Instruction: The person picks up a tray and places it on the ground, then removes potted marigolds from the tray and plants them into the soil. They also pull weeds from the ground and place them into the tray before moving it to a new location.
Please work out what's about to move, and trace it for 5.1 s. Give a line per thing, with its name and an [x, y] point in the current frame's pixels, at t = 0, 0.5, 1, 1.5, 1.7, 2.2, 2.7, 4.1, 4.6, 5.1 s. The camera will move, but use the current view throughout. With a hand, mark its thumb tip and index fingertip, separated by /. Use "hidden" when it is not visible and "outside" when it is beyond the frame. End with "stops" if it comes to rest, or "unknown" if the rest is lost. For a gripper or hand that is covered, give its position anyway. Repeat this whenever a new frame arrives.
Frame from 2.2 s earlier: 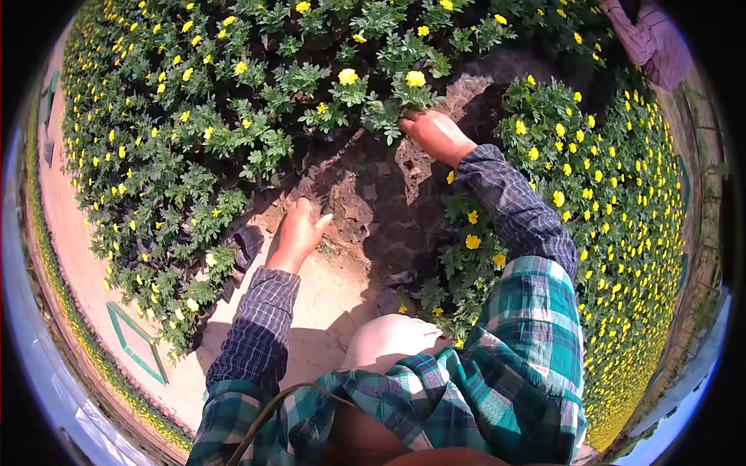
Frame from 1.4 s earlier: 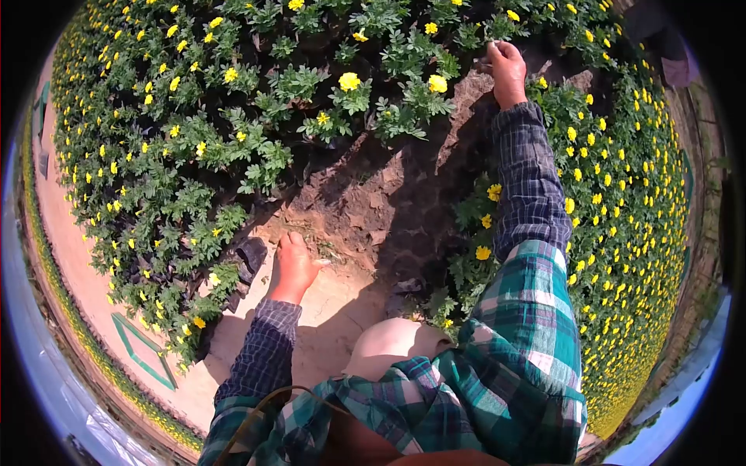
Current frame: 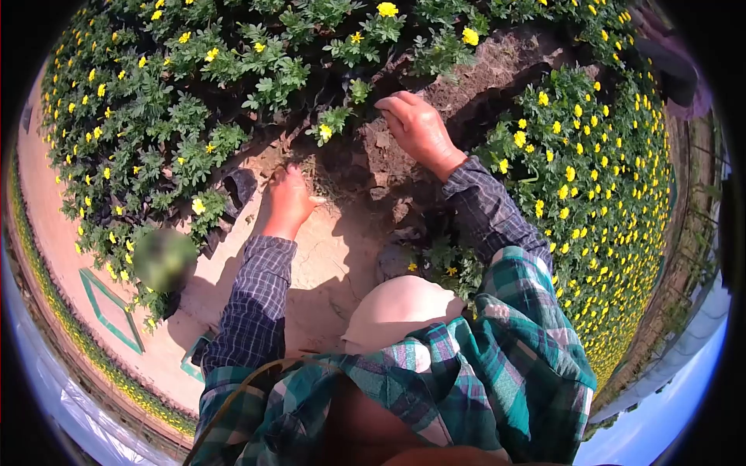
marigold in black pot: hidden [519, 85] [254, 152] [242, 198] [242, 198] [242, 198] [242, 198] hidden hidden hidden
marigold in black pot: hidden hidden hidden hidden hidden [406, 258] [438, 244] [172, 340] [176, 344] [175, 351]
marigold in black pot: hidden hidden hidden hidden hidden [432, 291] [449, 290] [268, 313] [182, 315] [191, 319]
left hand: [318, 200]/[293, 171] [319, 195]/[295, 170] [289, 235]/[279, 229] [242, 271]/[236, 270] [239, 268]/[234, 265] [386, 237]/[394, 226] [415, 230]/[433, 222] [180, 325]/[181, 327] [192, 327]/[184, 327] [189, 329]/[184, 329]
right hand: [390, 114]/[388, 109] [489, 94]/[495, 92] [308, 158]/[300, 155] [319, 198]/[308, 186] [354, 272]/[350, 264] [412, 305]/[412, 298] [436, 304]/[438, 292] [292, 317]/[302, 312] [198, 317]/[196, 309] [219, 321]/[212, 318]

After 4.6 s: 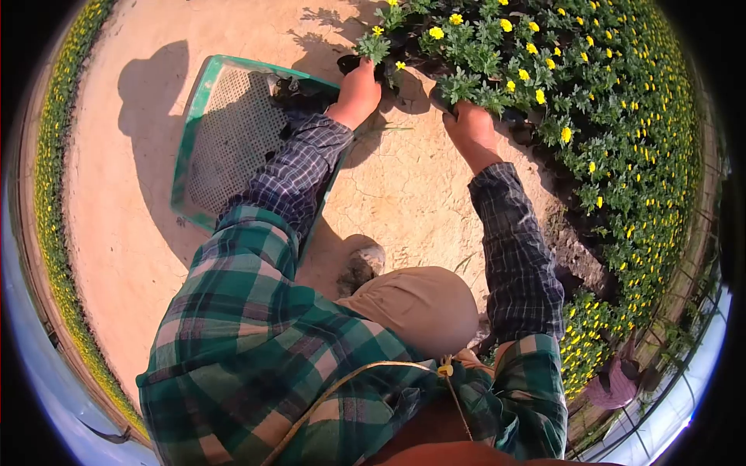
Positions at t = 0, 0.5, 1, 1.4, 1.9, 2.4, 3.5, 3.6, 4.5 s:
marigold in black pot: [366, 57] [368, 57] [361, 51] [345, 43] [367, 58] stops
marigold in black pot: [456, 93] [448, 106] stops
marigold in black pot: hidden hidden hidden [553, 303] [558, 251] [522, 149] stops
marigold in black pot: hidden hidden hidden hidden hidden hidden [576, 217] [560, 187] [555, 183]
left hand: [377, 84]/[371, 70] [385, 83]/[384, 73] [376, 84]/[367, 75] [362, 72]/[352, 66] [375, 94]/[354, 91] [336, 132]/[318, 129] [257, 243]/[244, 240] [274, 233]/[262, 228] [310, 230]/[301, 226]
right hand: [446, 114]/[458, 113] [443, 144]/[442, 133] [504, 235]/[507, 229] [540, 298]/[547, 307] [546, 254]/[546, 256] [517, 174]/[520, 168] [555, 218]/[560, 216] [544, 194]/[546, 191] [569, 280]/[568, 283]

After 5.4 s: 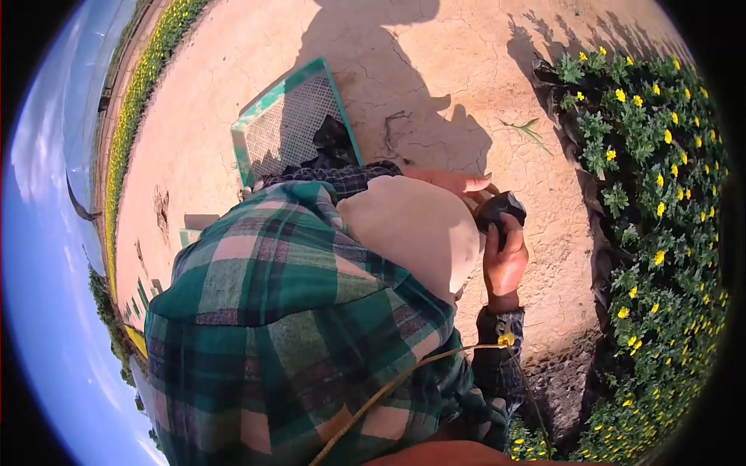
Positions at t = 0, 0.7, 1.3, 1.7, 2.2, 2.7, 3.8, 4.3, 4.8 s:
black plastic plant pot: [501, 212] [325, 119] [322, 109] hidden hidden hidden hidden hidden hidden
marigold in black pot: hidden hidden hidden hidden [538, 424] [575, 409] [601, 352] stops
marigold in black pot: hidden hidden hidden hidden hidden hidden [536, 437] [556, 429] [594, 384]
left hand: [487, 184]/[489, 205] [326, 103]/[331, 104] [324, 136]/[328, 131] [448, 119]/[446, 118] [557, 205]/[556, 200] [556, 331]/[562, 321] [548, 328]/[572, 317] stops
right hand: [494, 226]/[504, 216] [559, 324]/[567, 308] [543, 360]/[551, 350] [520, 381]/[528, 378] [537, 414]/[533, 420] [566, 405]/[564, 408] [536, 427]/[537, 435] [549, 421]/[549, 425] [577, 370]/[583, 369]

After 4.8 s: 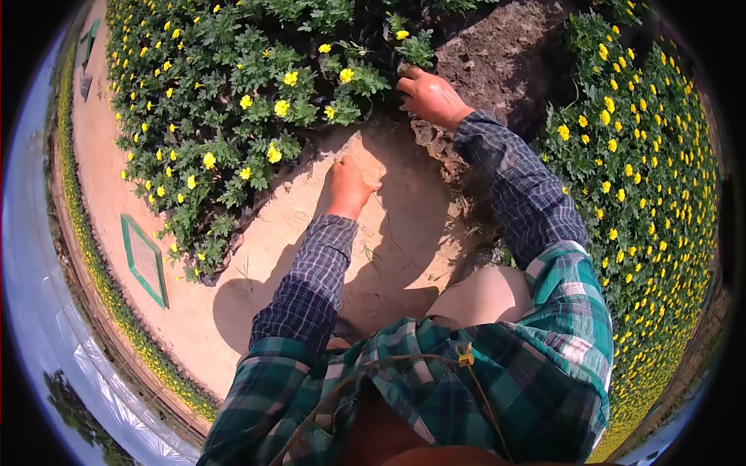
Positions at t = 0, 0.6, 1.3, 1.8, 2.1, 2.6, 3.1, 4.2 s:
marigold in black pot: [413, 55] [423, 49] [413, 48] [419, 40] stops
right hand: [410, 101]/[405, 91] [391, 95]/[396, 87] [420, 87]/[418, 78] [369, 63]/[368, 41] [375, 68]/[374, 56] [412, 58]/[414, 46] [554, 136]/[554, 135] [554, 115]/[551, 116]

